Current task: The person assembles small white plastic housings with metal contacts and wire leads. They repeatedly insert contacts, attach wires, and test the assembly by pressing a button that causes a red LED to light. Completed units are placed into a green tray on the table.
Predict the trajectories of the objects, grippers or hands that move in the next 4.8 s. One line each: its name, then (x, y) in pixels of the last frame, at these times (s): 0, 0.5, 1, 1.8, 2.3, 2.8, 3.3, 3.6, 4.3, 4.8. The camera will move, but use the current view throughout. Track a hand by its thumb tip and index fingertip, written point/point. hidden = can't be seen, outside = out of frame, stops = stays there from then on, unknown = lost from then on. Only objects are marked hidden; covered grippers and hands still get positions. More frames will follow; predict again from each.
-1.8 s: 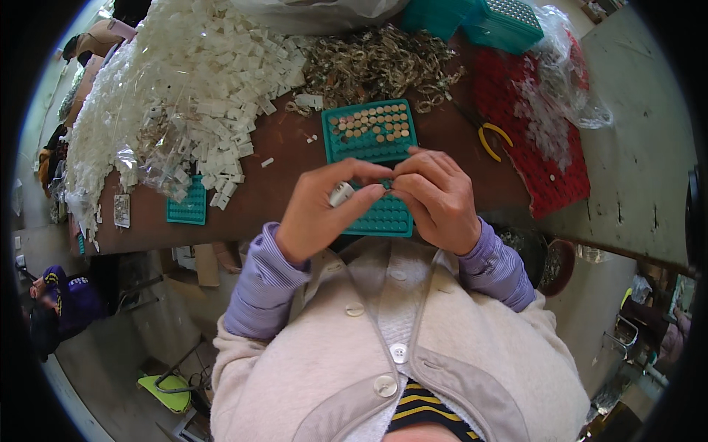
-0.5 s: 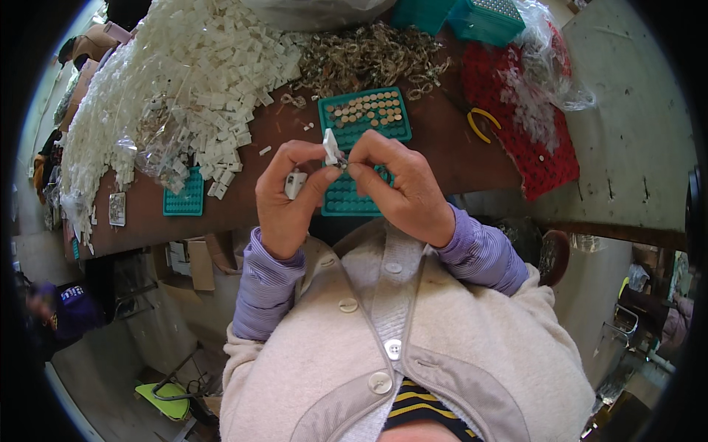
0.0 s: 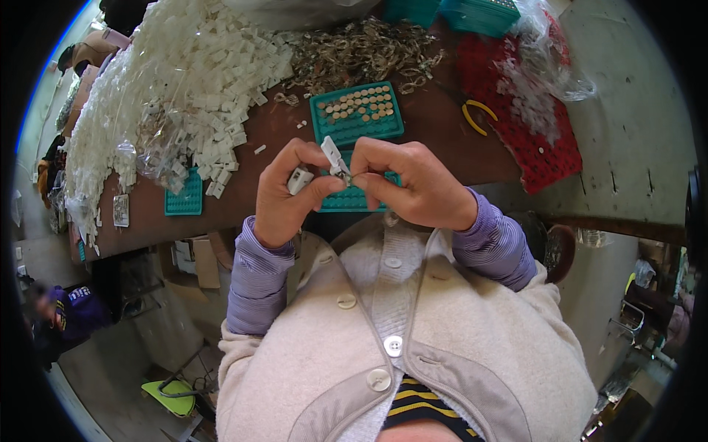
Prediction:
white plastic battery housing: (300, 180) (311, 182) (330, 189) (308, 171) (329, 177) (324, 179) (331, 181) (334, 181) (305, 172) (332, 175)
white plastic battery housing: (335, 159) (339, 154) (361, 155) (338, 135) (364, 139) (354, 144) (362, 145) (368, 147) (331, 137) (365, 143)
coiled LED wire string: (350, 178) (359, 187) (368, 196) (362, 175) (376, 178) (366, 188) (373, 189) (378, 190) (345, 170) (373, 184)
left hand: (341, 188)/(324, 172) (351, 169)/(341, 160) (359, 175)/(357, 170) (329, 148)/(337, 140) (360, 163)/(358, 143) (357, 169)/(352, 151) (364, 172)/(358, 151) (369, 172)/(365, 155) (334, 154)/(333, 145) (366, 164)/(366, 152)
right hand: (366, 185)/(367, 183) (377, 167)/(376, 165) (373, 178)/(375, 172) (383, 124)/(378, 119) (381, 154)/(383, 148) (367, 154)/(368, 146) (375, 162)/(372, 153) (381, 162)/(373, 146) (362, 131)/(362, 123) (381, 156)/(377, 137)

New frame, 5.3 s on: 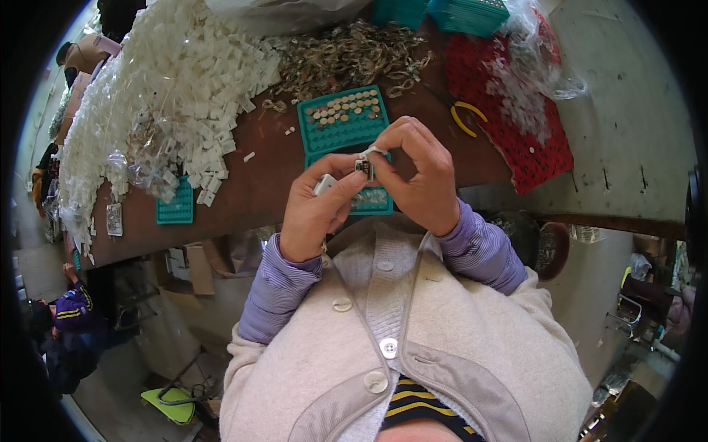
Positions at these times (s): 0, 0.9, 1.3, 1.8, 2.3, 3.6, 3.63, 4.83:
white plastic battery housing: (325, 185) (362, 145) (371, 165) (344, 173) (347, 170) (332, 139) (328, 139) (274, 133)
white plastic battery housing: (365, 164) (393, 135) (409, 155) (384, 164) (386, 165) (342, 126) (337, 126) (279, 122)
coiled LED wire string: (363, 199) (402, 153) (389, 159) (384, 191) (386, 191) hidden hidden hidden
coiled LED wire string: hidden hidden hidden hidden hidden (392, 131) (388, 125) (380, 154)
left hand: (354, 175)/(362, 165) (389, 139)/(391, 135) (413, 171)/(408, 152) (375, 169)/(384, 159) (377, 170)/(383, 166) (371, 127)/(362, 115) (367, 127)/(357, 119) (298, 117)/(288, 104)
right hand: (374, 157)/(381, 150) (506, 123)/(510, 122) (421, 159)/(422, 155) (404, 174)/(412, 171) (394, 172)/(401, 169) (370, 142)/(391, 93) (371, 143)/(385, 101) (375, 144)/(378, 141)

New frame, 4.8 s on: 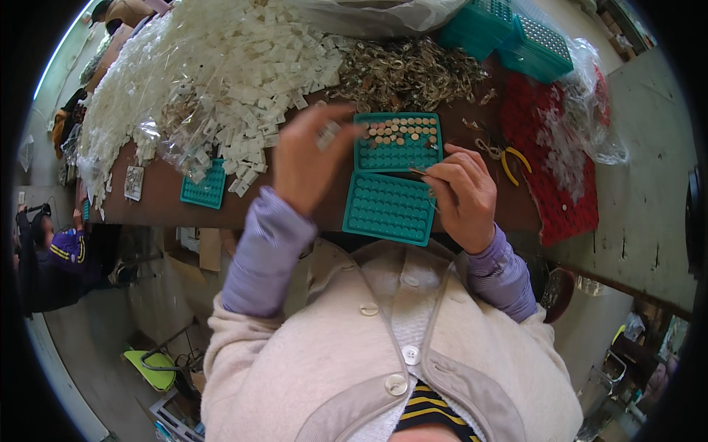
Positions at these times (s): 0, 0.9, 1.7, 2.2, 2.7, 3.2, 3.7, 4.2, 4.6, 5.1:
white plastic battery housing: (325, 139) (326, 182) (338, 199) (366, 215) (347, 211) (345, 184) (348, 181) (386, 204) (349, 186) (380, 201)
white plastic battery housing: (332, 129) (339, 170) (352, 191) (380, 206) hidden hidden hidden (399, 194) (397, 192) (394, 191)
white plastic battery housing: hidden (367, 147) (380, 190) (404, 205) (379, 189) (383, 152) (388, 149) (429, 177) (389, 158) (425, 175)
coiled LED wire string: (429, 188) (390, 213) (397, 240) (426, 261) (380, 226) (395, 190) (394, 187) (425, 216) (384, 197) (420, 214)
left hand: (353, 129)/(345, 113) (366, 175)/(361, 158) (380, 212)/(366, 192) (404, 226)/(392, 203) (380, 197)/(384, 194) (382, 173)/(383, 164) (382, 167)/(387, 154) (424, 205)/(421, 181) (383, 173)/(386, 163) (421, 203)/(418, 182)
right hand: (427, 176)/(431, 175) (385, 177)/(384, 175) (394, 215)/(395, 214) (417, 229)/(418, 227) (410, 208)/(417, 206) (432, 161)/(433, 152) (432, 157)/(435, 151) (435, 191)/(436, 187) (439, 141)/(438, 134) (426, 188)/(441, 182)

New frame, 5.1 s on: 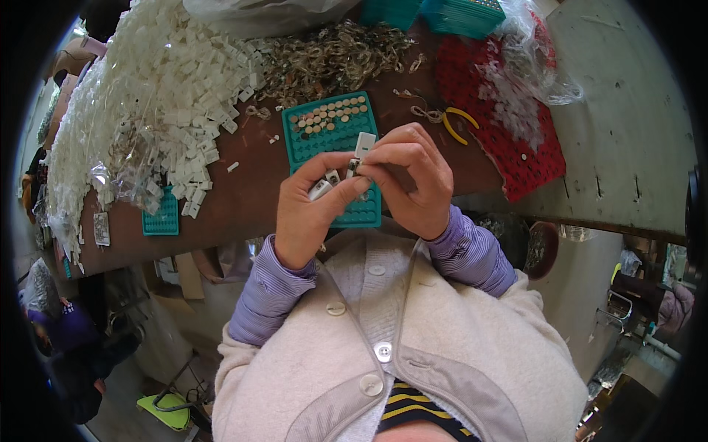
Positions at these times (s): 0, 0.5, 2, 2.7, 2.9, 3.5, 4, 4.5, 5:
white plastic battery housing: (320, 190) (306, 191) (358, 170) (379, 187) (414, 180) (443, 132) (348, 175) hidden hidden
white plastic battery housing: (332, 177) (318, 178) hidden hidden hidden hidden (333, 161) hidden hidden
white plastic battery housing: (361, 154) (346, 158) (380, 136) (405, 146) (443, 144) (475, 117) (340, 143) hidden hidden
coiled LED wire string: (364, 194) (342, 198) (379, 183) (412, 172) (446, 171) (473, 145) (364, 195) hidden hidden
coiled LED wire string: (427, 114) (427, 114) (427, 114) (427, 114) (427, 114) (417, 112) (410, 111) (389, 111) (358, 138)
left hand: (361, 183)/(355, 163) (341, 174)/(346, 163) (366, 124)/(380, 129) (400, 143)/(413, 134) (438, 138)/(445, 135) (469, 115)/(470, 118) (325, 116)/(370, 133) (90, 100)/(105, 98) (350, 146)/(342, 123)
right hand: (361, 166)/(372, 156) (369, 160)/(360, 142) (442, 177)/(452, 163) (490, 120)/(493, 120) (507, 118)/(504, 121) (487, 114)/(495, 114) (413, 102)/(417, 94) (396, 120)/(390, 113) (368, 147)/(370, 133)

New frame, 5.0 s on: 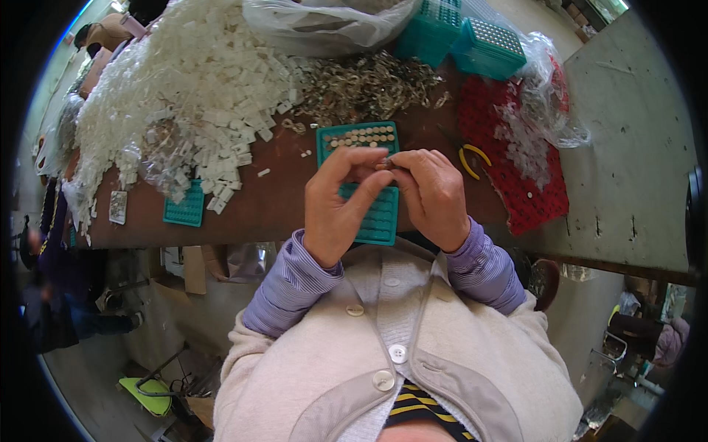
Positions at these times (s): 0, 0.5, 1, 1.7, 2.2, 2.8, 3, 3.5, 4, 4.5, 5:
white plastic battery housing: hidden hidden hidden (300, 149) (343, 170) (359, 174) (371, 177) (352, 151) (371, 155) (373, 166) (353, 156)
coiled LED wire string: (384, 164) (377, 197) (371, 178) (346, 175) (363, 191) (380, 209) (386, 215) (372, 191) (378, 195) (384, 200) (374, 186)
left hand: (378, 171)/(373, 149) (362, 190)/(367, 196) (284, 96)/(272, 97) (300, 163)/(302, 140) (333, 190)/(325, 179) (360, 184)/(360, 182) (369, 195)/(367, 187) (344, 165)/(350, 154) (368, 178)/(368, 158) (368, 183)/(372, 170) (352, 172)/(352, 160)
right hand: (392, 174)/(396, 161) (388, 203)/(383, 193) (382, 185)/(381, 178) (360, 182)/(364, 180) (358, 208)/(361, 198) (387, 190)/(393, 188) (382, 199)/(386, 195) (395, 143)/(387, 137) (386, 169)/(390, 164) (380, 180)/(374, 166) (379, 155)/(379, 149)

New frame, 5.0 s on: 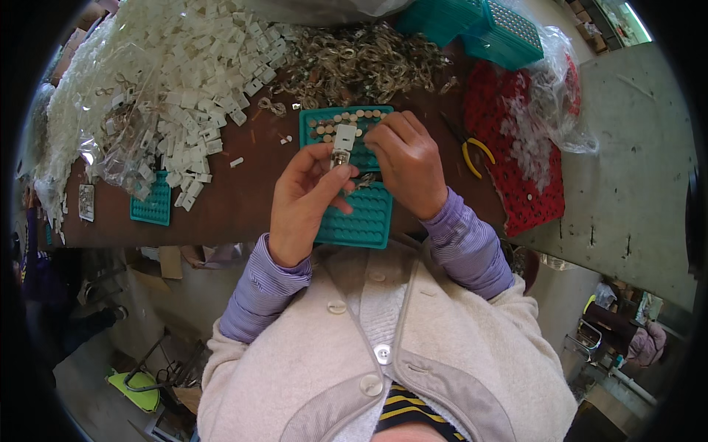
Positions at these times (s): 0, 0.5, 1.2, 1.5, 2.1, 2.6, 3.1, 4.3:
white plastic battery housing: (343, 146) (370, 161) (397, 165) (424, 172) (420, 169) (425, 171) (383, 197) (453, 158)
coiled LED wire string: (365, 180) hidden hidden hidden (443, 191) hidden hidden (444, 184)
left hand: (341, 166)/(341, 149) (370, 184)/(370, 164) (393, 174)/(396, 165) (414, 169)/(418, 175) (414, 165)/(425, 156) (420, 178)/(425, 177) (324, 202)/(328, 182) (273, 357)/(276, 369)
right hand: (372, 144)/(374, 139) (382, 181)/(383, 165) (410, 191)/(425, 181) (430, 192)/(445, 182) (464, 171)/(472, 172) (436, 184)/(437, 185) (374, 215)/(391, 186) (445, 172)/(458, 150)

